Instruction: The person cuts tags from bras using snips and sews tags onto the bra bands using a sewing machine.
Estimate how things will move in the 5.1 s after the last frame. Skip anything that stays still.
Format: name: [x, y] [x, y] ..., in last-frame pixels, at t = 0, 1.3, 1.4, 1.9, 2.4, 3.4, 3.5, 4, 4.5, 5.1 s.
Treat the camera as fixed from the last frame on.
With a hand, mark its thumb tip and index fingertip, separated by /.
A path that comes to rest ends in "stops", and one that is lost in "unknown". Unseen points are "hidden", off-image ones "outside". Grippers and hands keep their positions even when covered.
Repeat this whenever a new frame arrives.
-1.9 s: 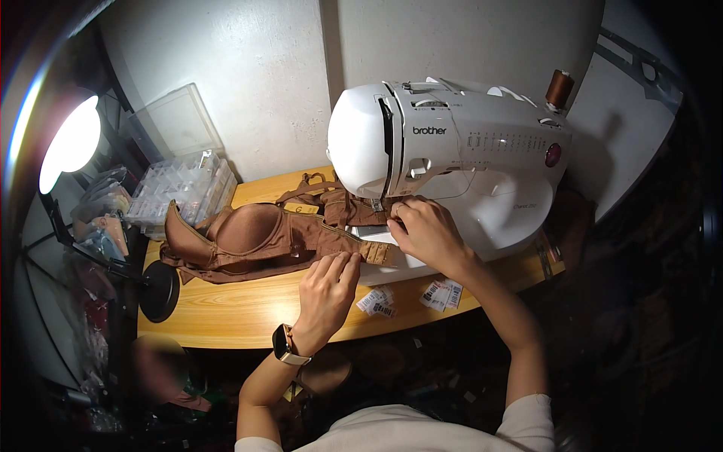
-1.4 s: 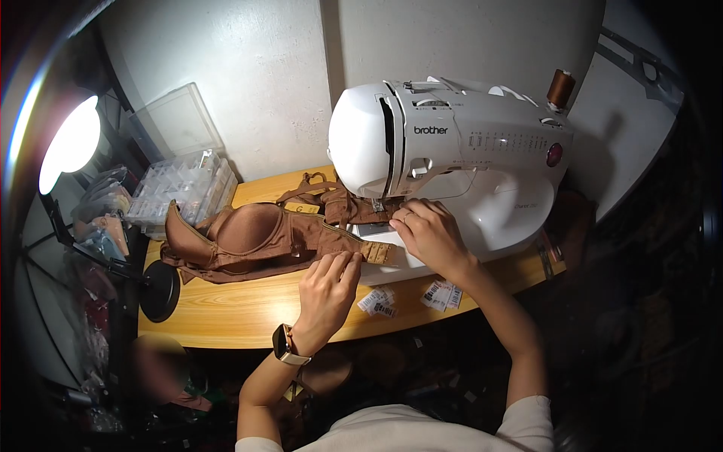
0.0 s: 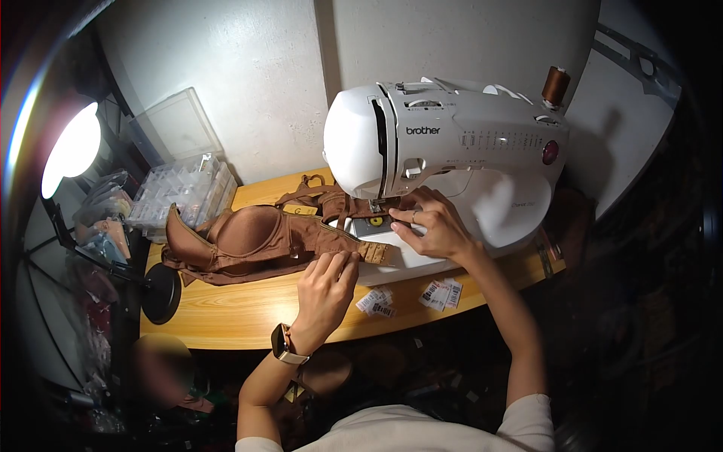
brown padded bra: [258, 236] [260, 237] [259, 237] [259, 236] [259, 236] [251, 233] [262, 233] [272, 237] [278, 229] [281, 223]
brown bra with yellow hang tag: [324, 203] [320, 200] [320, 200] [320, 200] [320, 200] [320, 200] [320, 200] [320, 200] [302, 187] [302, 181]
left hand: [349, 275]/[353, 253] [371, 247]/[374, 222] [370, 247]/[374, 224] [368, 246]/[372, 225] [361, 252]/[374, 221] [279, 245]/[288, 213] [257, 258]/[243, 211] [283, 257]/[251, 212] [262, 261]/[264, 223] [261, 254]/[262, 226]

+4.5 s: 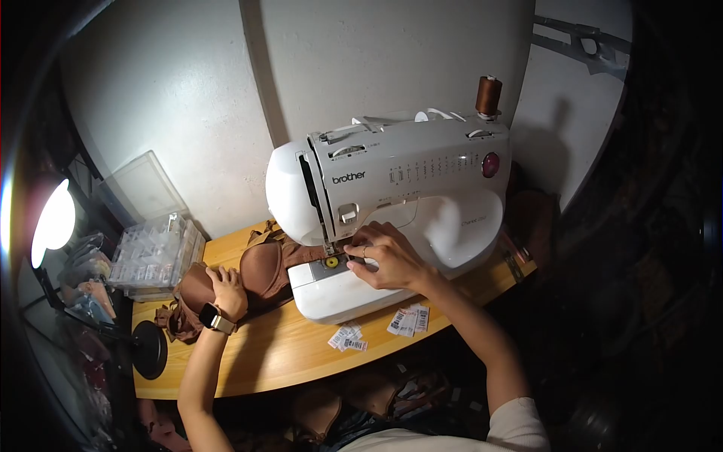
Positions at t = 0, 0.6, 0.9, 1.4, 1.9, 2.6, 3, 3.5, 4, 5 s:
brown padded bra: [246, 280] [248, 274] [248, 274] [248, 274] [246, 274] [340, 70] hidden hidden hidden hidden
brown bra with yellow hang tag: hidden hidden hidden hidden hidden hidden hidden hidden [405, 396] [387, 395]
white barcode tag: [355, 344] [355, 344] [355, 344] [355, 344] [355, 344] [355, 344] [355, 344] [355, 346] [374, 385] [386, 385]
left hand: [238, 311]/[235, 274] [237, 304]/[234, 278] [236, 300]/[234, 272] [243, 286]/[236, 271] [244, 287]/[237, 273] [320, 117]/[352, 116] [237, 225]/[236, 220] [365, 367]/[367, 350] [373, 389]/[373, 379] [391, 379]/[376, 368]
right hand: [352, 267]/[347, 252] [355, 265]/[353, 253] [354, 264]/[356, 254] [354, 264]/[357, 254] [355, 264]/[357, 253] [361, 253]/[364, 242] [462, 371]/[452, 372] [429, 362]/[424, 345] [457, 365]/[456, 359] [406, 358]/[401, 353]

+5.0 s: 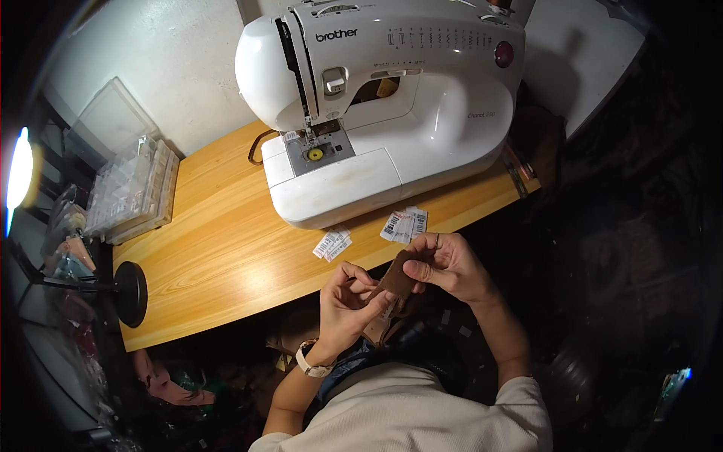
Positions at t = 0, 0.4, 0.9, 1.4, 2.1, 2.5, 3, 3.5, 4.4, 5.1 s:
brown bra with yellow hang tag: [384, 314] [381, 318] [381, 321] [390, 319] [398, 311] [405, 316] [408, 314] [411, 316] [409, 309] [416, 312]
dark thread snips: [516, 180] [516, 180] [516, 180] [516, 180] [516, 180] [519, 177] [452, 280] [461, 275] [479, 265] [477, 267]
white barcode tag: [381, 302] [388, 302] [390, 299] [398, 293] [412, 285] [422, 289] [425, 288] [429, 290] [426, 280] [435, 285]
left hand: [388, 294]/[369, 280] [385, 290]/[364, 279] [388, 286]/[368, 279] [396, 280]/[385, 257] [409, 265]/[406, 255] [420, 268]/[416, 260] [422, 266]/[419, 260] [427, 268]/[424, 263] [420, 260]/[415, 257] [432, 273]/[428, 266]
right hand: [406, 267]/[400, 261] [400, 264]/[398, 246] [408, 280]/[416, 281] [418, 280]/[422, 275] [493, 247]/[496, 259] [511, 172]/[516, 164] [448, 288]/[457, 266] [454, 279]/[463, 265] [465, 273]/[477, 242] [447, 276]/[453, 257]

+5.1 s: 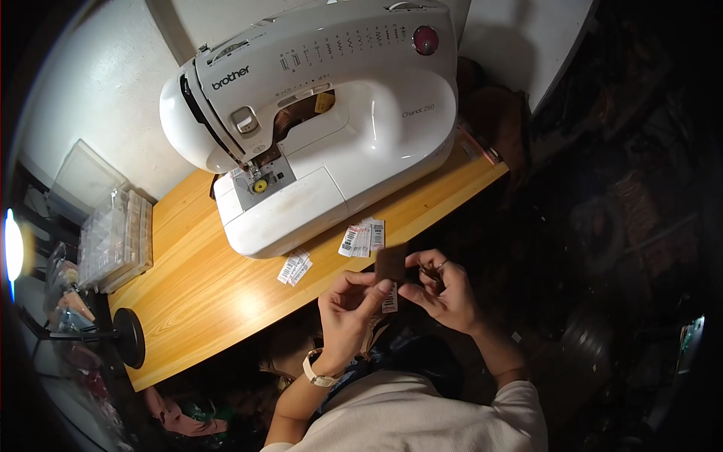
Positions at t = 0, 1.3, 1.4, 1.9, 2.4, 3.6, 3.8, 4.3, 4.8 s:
brown bra with yellow hang tag: [373, 328] [365, 332] [365, 331] [355, 323] [145, 268] [174, 235] stops
dark thread snips: [432, 275] [467, 176] stops
white barcode tag: [390, 298] [370, 305] [369, 305] [395, 253] hidden hidden hidden hidden hidden
white barcode tag: hidden hidden hidden hidden hidden hidden hidden [360, 245] [322, 278]
left hand: [384, 287]/[379, 280] [365, 299]/[347, 270] [363, 298]/[345, 269] [338, 350]/[331, 325] [87, 322]/[82, 313] [257, 201]/[250, 184] [249, 208]/[241, 189] [343, 255]/[351, 230] [320, 281]/[311, 265]
right hand: [400, 288]/[405, 267] [372, 284]/[373, 282] [371, 285]/[372, 281] [404, 227]/[400, 218] [272, 208]/[262, 202] [269, 191]/[261, 184] [302, 194]/[289, 180] [407, 288]/[400, 273] [414, 285]/[412, 272]

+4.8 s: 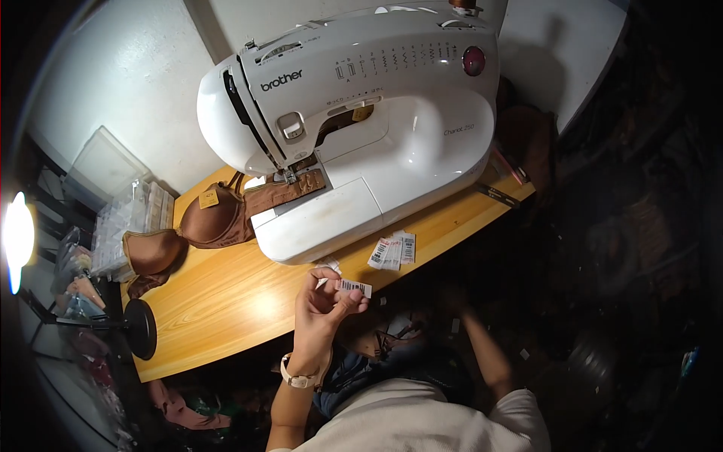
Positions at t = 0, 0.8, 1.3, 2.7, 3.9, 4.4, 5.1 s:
brown bra with yellow hang tag: [390, 333] [383, 314] [379, 338] [374, 338] [214, 330] [193, 249] [164, 271]
white barcode tag: [355, 289] [390, 329] [386, 322] [387, 325] hidden hidden hidden
spool of brown thread: [463, 3] [463, 3] [463, 3] [463, 3] [463, 3] [463, 3] outside
left hand: [353, 292]/[344, 275] [385, 330]/[388, 324] [386, 313]/[365, 310] [382, 320]/[360, 306] [163, 366]/[160, 357] [210, 292]/[202, 262] [238, 245]/[238, 224]
right hand: [431, 296]/[430, 284] [410, 290]/[405, 284] [399, 308]/[400, 298] [390, 314]/[381, 305] [375, 241]/[366, 232] [310, 211]/[299, 204] outside

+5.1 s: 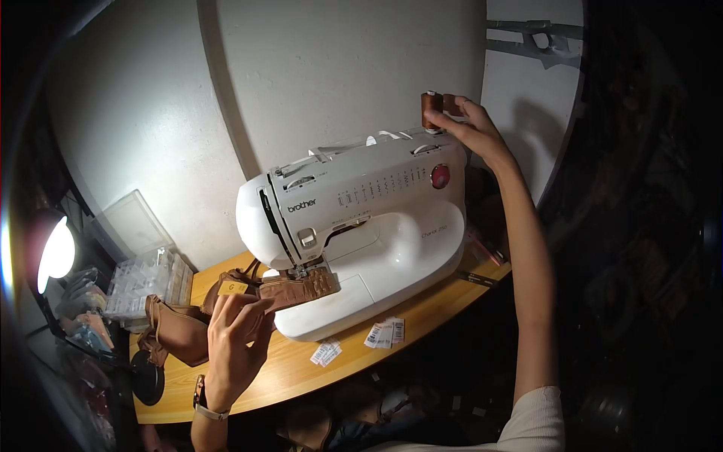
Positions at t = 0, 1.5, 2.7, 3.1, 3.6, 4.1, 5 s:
brown bra with yellow hang tag: [201, 328] [218, 324] stops
left hand: [266, 317]/[269, 302] [321, 109]/[320, 120] [453, 225]/[452, 210] [442, 267]/[441, 232] [358, 344]/[360, 334] [408, 400]/[399, 393] [363, 347]/[368, 332]
right hand: [427, 116]/[440, 105] [658, 382]/[666, 375] [428, 105]/[439, 95] [423, 115]/[440, 104] [479, 307]/[469, 294] [423, 383]/[420, 382] [411, 375]/[407, 358]

